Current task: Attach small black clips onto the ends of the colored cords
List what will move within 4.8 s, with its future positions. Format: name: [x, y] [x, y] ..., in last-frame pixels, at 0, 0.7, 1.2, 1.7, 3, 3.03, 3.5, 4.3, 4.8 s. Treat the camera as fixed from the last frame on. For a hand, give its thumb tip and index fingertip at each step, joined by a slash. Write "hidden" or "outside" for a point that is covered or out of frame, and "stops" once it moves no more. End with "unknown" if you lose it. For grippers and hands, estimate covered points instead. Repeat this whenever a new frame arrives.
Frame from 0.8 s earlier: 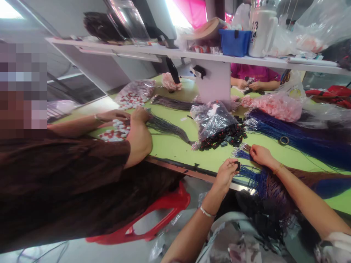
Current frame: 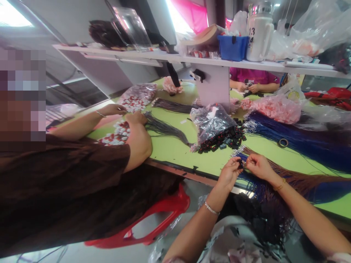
left hand: [240, 163]/[239, 159] [243, 165]/[242, 161] [245, 168]/[245, 163] [275, 217]/[279, 197] [253, 172]/[260, 172] [253, 172]/[261, 172] [257, 172]/[257, 175] [243, 164]/[244, 167] [240, 166]/[240, 157]
right hand: [248, 164]/[249, 167] [247, 166]/[248, 169] [250, 158]/[250, 163] [248, 166]/[247, 170] [273, 170]/[269, 180] [274, 170]/[270, 180] [278, 168]/[272, 180] [267, 180]/[271, 187] [266, 175]/[265, 180]

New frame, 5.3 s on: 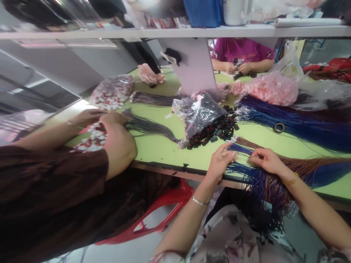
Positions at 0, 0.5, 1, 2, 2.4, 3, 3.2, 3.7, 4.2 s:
bundle of brown and blue cords: [271, 177] [273, 176] [274, 178] [277, 170] [282, 168] [287, 168] [286, 167] [289, 164] [285, 167]
left hand: [236, 153]/[232, 144] [249, 154]/[248, 148] [241, 156]/[240, 158] [235, 166]/[235, 170] [246, 166]/[248, 166] [253, 161]/[260, 161] [255, 162]/[260, 163] [256, 163]/[261, 162] [239, 162]/[242, 160]
right hand: [249, 159]/[252, 162] [252, 155]/[254, 161] [253, 156]/[254, 163] [255, 139]/[256, 139] [282, 137]/[278, 136] [317, 166]/[312, 157] [316, 163]/[314, 158] [314, 155]/[315, 152] [318, 155]/[318, 152]

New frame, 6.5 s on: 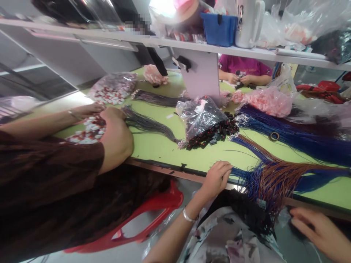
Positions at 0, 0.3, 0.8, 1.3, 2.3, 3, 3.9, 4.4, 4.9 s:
small black clip: hidden hidden hidden [214, 145] [222, 154] [223, 156] [223, 159] [226, 157] [226, 157]
left hand: [230, 172]/[235, 169] [225, 169]/[229, 164] [210, 150]/[213, 146] [214, 146]/[215, 144] [222, 154]/[223, 149] [224, 156]/[222, 153] [224, 158]/[223, 154] stops

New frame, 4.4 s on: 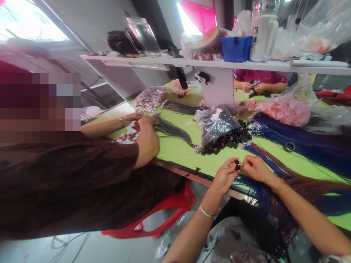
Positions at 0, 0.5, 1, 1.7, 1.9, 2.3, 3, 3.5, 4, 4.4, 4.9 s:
left hand: [237, 164]/[237, 159] [238, 166]/[236, 161] [237, 163]/[236, 160] [242, 163]/[239, 160] [242, 163]/[239, 159] [241, 163]/[239, 160] [242, 163]/[240, 160] [243, 163]/[241, 158] [243, 164]/[241, 159] [245, 165]/[244, 160] [256, 177]/[258, 170]
right hand: [245, 165]/[245, 169] [243, 166]/[244, 170] [245, 164]/[244, 167] [257, 154]/[255, 154] [259, 159]/[256, 157] [266, 149]/[266, 151] [260, 148]/[260, 150] [249, 160]/[250, 164] [249, 163]/[251, 167] [248, 164]/[249, 168] [251, 158]/[251, 161]

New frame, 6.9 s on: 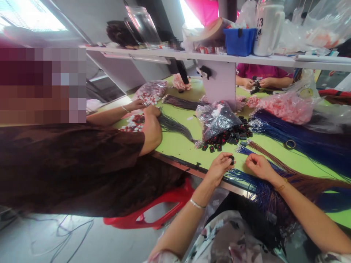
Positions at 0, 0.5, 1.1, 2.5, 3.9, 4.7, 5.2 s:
small black clip: [231, 159] [239, 160] [240, 162] [241, 167] stops
left hand: [231, 159]/[231, 155] [238, 160]/[239, 156] [241, 161]/[240, 157] [244, 164]/[241, 163] [245, 162]/[244, 159] [245, 162]/[243, 162] [245, 162]/[242, 162]
right hand: [247, 163]/[249, 166] [247, 165]/[249, 168] [247, 166]/[248, 168] [256, 154]/[256, 156] [251, 166]/[253, 169] [254, 154]/[253, 157] [253, 148]/[254, 149]

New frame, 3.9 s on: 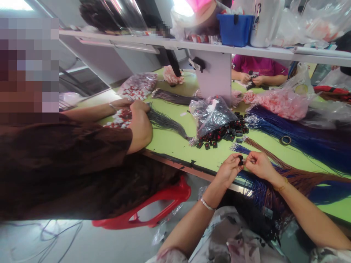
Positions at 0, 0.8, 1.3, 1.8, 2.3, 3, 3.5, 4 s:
left hand: [242, 159]/[240, 156] [242, 159]/[239, 158] [241, 159]/[239, 158] [242, 159]/[239, 157] [242, 158]/[240, 154] [243, 160]/[241, 158] [267, 187]/[270, 181] [240, 168]/[245, 165]
right hand: [248, 163]/[249, 165] [250, 151]/[249, 153] [249, 145]/[250, 146] [246, 141]/[246, 143] [248, 158]/[249, 161] [247, 160]/[248, 164] [250, 149]/[251, 154] [243, 170]/[244, 172]

